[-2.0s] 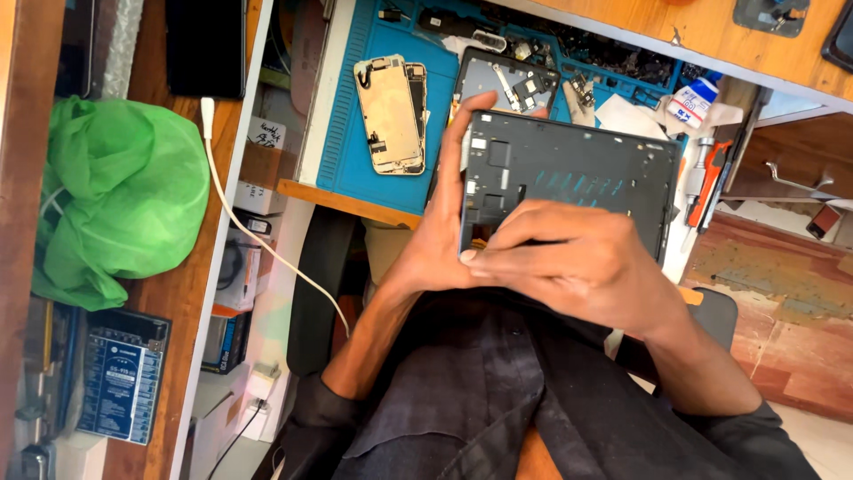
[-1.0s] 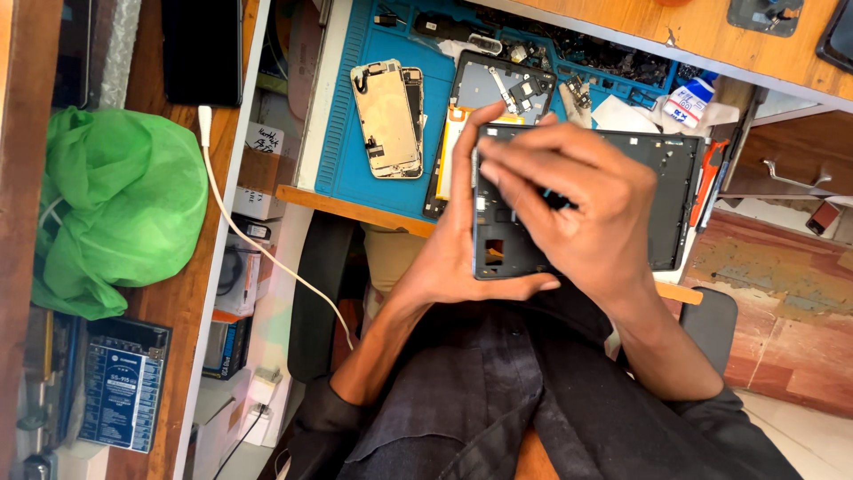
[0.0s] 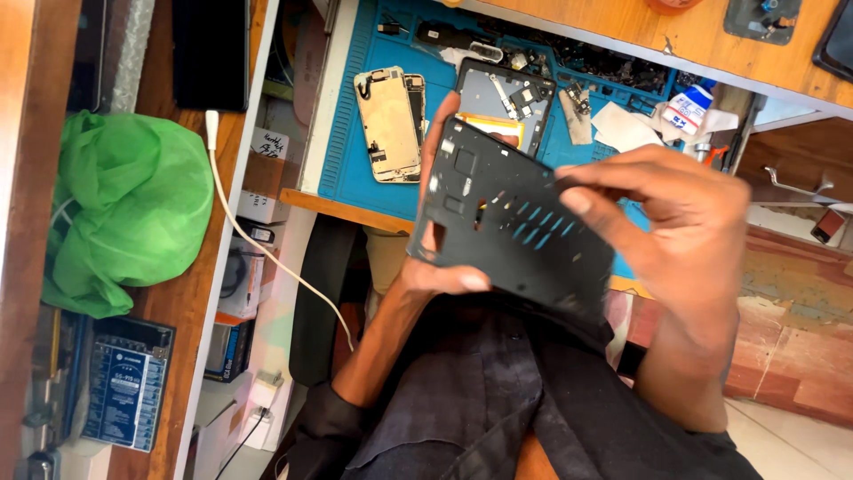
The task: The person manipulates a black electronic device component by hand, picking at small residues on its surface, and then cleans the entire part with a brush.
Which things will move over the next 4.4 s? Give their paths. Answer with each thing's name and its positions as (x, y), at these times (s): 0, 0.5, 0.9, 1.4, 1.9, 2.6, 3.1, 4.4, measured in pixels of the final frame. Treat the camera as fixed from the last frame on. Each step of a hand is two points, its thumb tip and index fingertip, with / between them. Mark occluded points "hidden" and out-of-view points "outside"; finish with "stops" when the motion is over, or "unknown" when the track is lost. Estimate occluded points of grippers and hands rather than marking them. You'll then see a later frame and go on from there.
black tablet frame: (520, 224) (529, 266) (530, 270) (528, 269) (533, 272) stops
small dark scraping piece: (557, 184) (512, 171) (494, 177) (496, 178) (491, 183) (487, 215) (504, 177) (497, 182)
left hand: (485, 269)/(445, 100) (448, 176)/(541, 167) (461, 191)/(541, 187) (475, 198)/(544, 206) (478, 196)/(545, 208) (472, 197)/(542, 195) (480, 195)/(547, 215) (479, 194)/(549, 213)
right hand: (574, 195)/(579, 171) (521, 183)/(528, 159) (508, 184)/(515, 164) (511, 186)/(518, 167) (502, 193)/(506, 174) (500, 218)/(501, 200) (516, 187)/(528, 169) (505, 191)/(511, 173)

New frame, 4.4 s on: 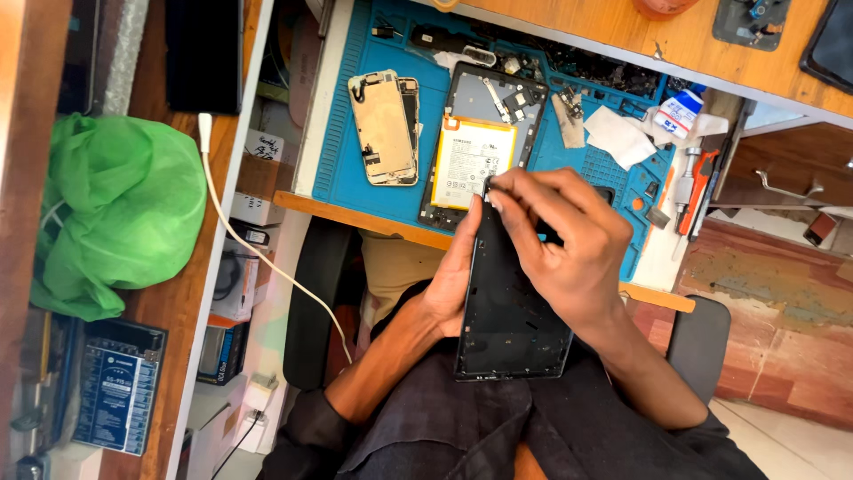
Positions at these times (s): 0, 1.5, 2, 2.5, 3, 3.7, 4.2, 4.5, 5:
black tablet frame: (528, 277) (520, 272) (505, 234) (500, 209) (502, 190) (489, 172) (496, 161) (513, 171) (517, 186)
small dark scraping piece: (489, 187) (470, 232) (452, 227) (451, 271) (450, 228) (452, 245) (465, 227) (480, 176) (459, 65)
left hand: (473, 198)/(542, 216) (455, 204)/(522, 220) (437, 180)/(512, 192) (422, 155)/(531, 150) (425, 137)/(517, 133) (415, 121)/(517, 108) (410, 105)/(523, 88) (427, 129)/(508, 128) (441, 143)/(512, 153)
right hand: (497, 196)/(503, 178) (481, 244)/(480, 226) (461, 241)/(457, 219) (465, 271)/(458, 252) (458, 244)/(459, 222) (460, 253)/(452, 235) (482, 225)/(475, 206) (486, 183)/(484, 155) (473, 76)/(478, 49)

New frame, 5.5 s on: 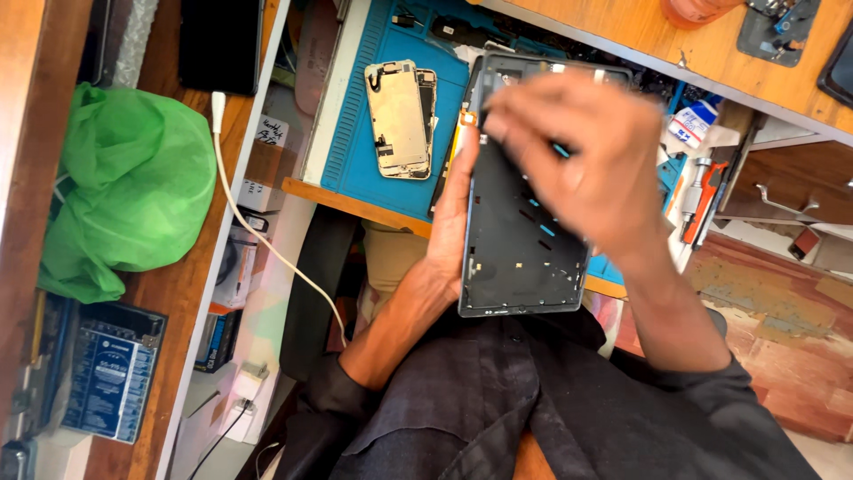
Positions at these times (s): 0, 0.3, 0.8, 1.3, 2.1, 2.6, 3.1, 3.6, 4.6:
black tablet frame: (540, 191) (548, 205) (544, 197) (543, 198) (530, 167) (516, 159) (509, 164) (505, 158) (539, 147)
small dark scraping piece: (488, 112) (496, 174) (485, 196) (487, 190) (468, 226) (455, 261) (458, 257) (455, 271) (550, 184)
left hand: (466, 136)/(526, 148) (477, 144)/(536, 173) (473, 143)/(534, 158) (472, 143)/(529, 156) (459, 116)/(501, 111) (459, 99)/(549, 99) (452, 102)/(539, 98) (448, 101)/(537, 102) (455, 86)/(542, 89)
right hand: (497, 124)/(501, 104) (504, 184)/(507, 160) (501, 206)/(500, 186) (501, 209)/(498, 191) (485, 235)/(481, 215) (471, 269)/(460, 250) (475, 258)/(465, 247) (473, 270)/(462, 257) (555, 185)/(560, 159)

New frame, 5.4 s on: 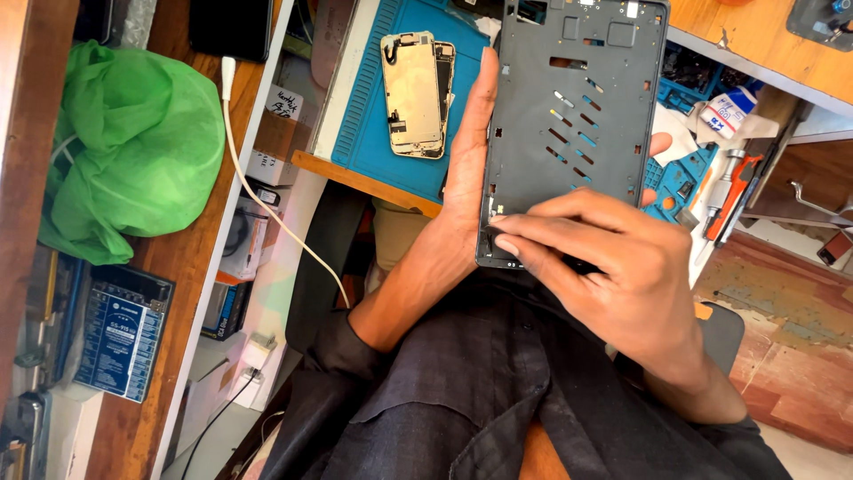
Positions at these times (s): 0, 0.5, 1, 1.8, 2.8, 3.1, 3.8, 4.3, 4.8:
black tablet frame: (570, 136) (563, 133) (559, 132) (556, 134) (569, 177) (584, 183) (576, 185) (561, 158) (562, 153)
small dark scraping piece: (494, 233) (490, 226) (491, 228) (484, 242) (502, 135) (569, 140) (543, 105) (482, 272) (497, 215)
left hand: (477, 56)/(599, 39) (474, 60)/(592, 51) (477, 65)/(590, 69) (472, 60)/(590, 70) (496, 131)/(543, 122) (513, 112)/(567, 122) (502, 129)/(552, 131) (487, 84)/(550, 57) (486, 86)/(547, 87)
right hand: (511, 239)/(509, 216) (503, 233)/(504, 210) (511, 232)/(506, 211) (497, 261)/(485, 242) (518, 154)/(523, 129) (579, 148)/(592, 126) (549, 116)/(560, 89) (497, 285)/(489, 266) (511, 224)/(512, 201)

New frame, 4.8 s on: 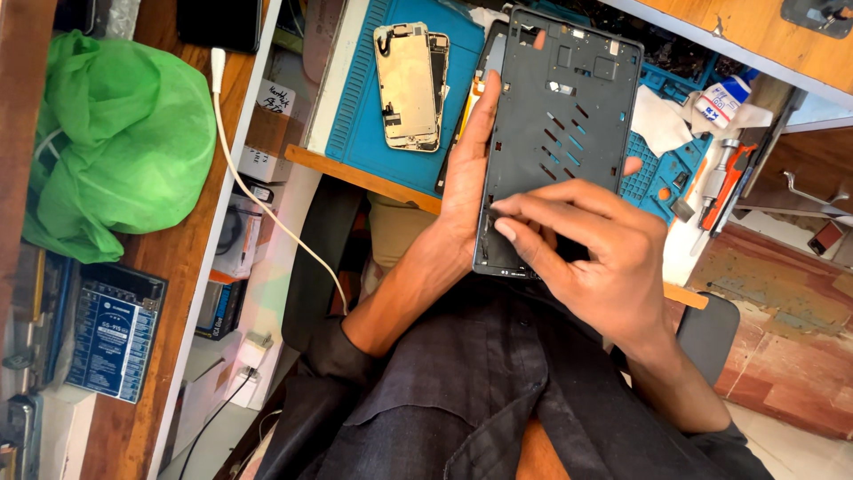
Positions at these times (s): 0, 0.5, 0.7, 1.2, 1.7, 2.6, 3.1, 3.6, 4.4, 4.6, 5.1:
black tablet frame: (558, 149) (558, 147) (560, 148) (566, 151) (572, 156) (582, 193) (572, 194) (556, 177) (548, 148) (533, 132) (549, 145)
small dark scraping piece: (494, 215) (502, 254) (492, 251) (498, 252) (509, 207) (597, 36) (557, 80) (496, 179) (485, 208) (469, 248) (485, 220)
left hand: (482, 82)/(544, 83) (486, 77)/(550, 57) (485, 85)/(544, 57) (486, 98)/(536, 97) (492, 96)/(537, 109) (520, 128)/(559, 136) (511, 126)/(556, 132) (483, 123)/(526, 127) (476, 82)/(577, 96) (477, 72)/(573, 84) (499, 83)/(577, 93)
right hand: (508, 224)/(510, 200) (519, 261)/(510, 240) (508, 257)/(501, 237) (514, 255)/(505, 235) (523, 212)/(528, 190) (608, 61)/(623, 30) (572, 95)/(576, 75) (509, 194)/(497, 178) (502, 215)/(501, 194) (481, 260)/(478, 245) (497, 227)/(494, 208)

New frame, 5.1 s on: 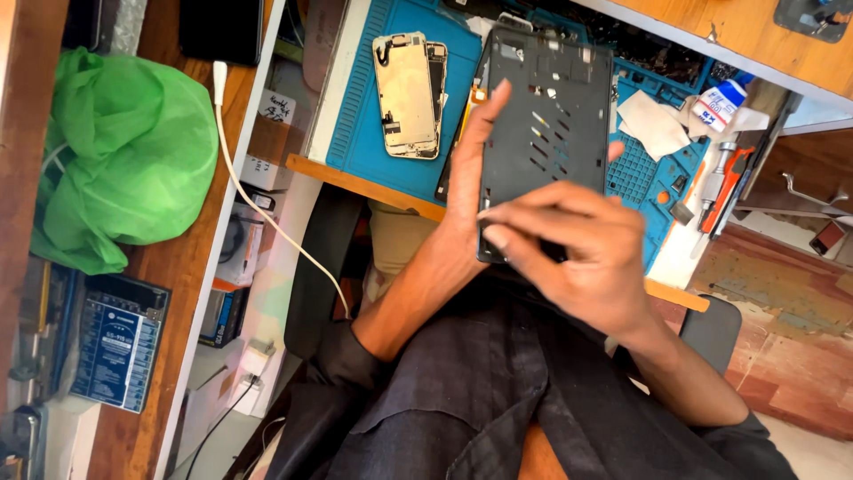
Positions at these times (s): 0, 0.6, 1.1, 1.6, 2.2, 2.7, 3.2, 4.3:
black tablet frame: (546, 149) (546, 140) (538, 143) (549, 144) (571, 165) (562, 185) (554, 173) (556, 177)
small dark scraping piece: (484, 224) (485, 230) (482, 262) (484, 254) (612, 53) (572, 41) (506, 123) (492, 191)
left hand: (496, 89)/(573, 98) (483, 79)/(577, 79) (484, 83)/(569, 86) (493, 82)/(577, 98) (487, 111)/(601, 125) (496, 126)/(557, 134) (497, 144)/(508, 109) (478, 125)/(522, 129)
right hand: (495, 231)/(492, 212) (497, 237)/(496, 213) (497, 262)/(483, 250) (508, 257)/(486, 250) (616, 75)/(639, 46) (581, 58)/(594, 31) (510, 129)/(514, 118) (502, 201)/(499, 181)

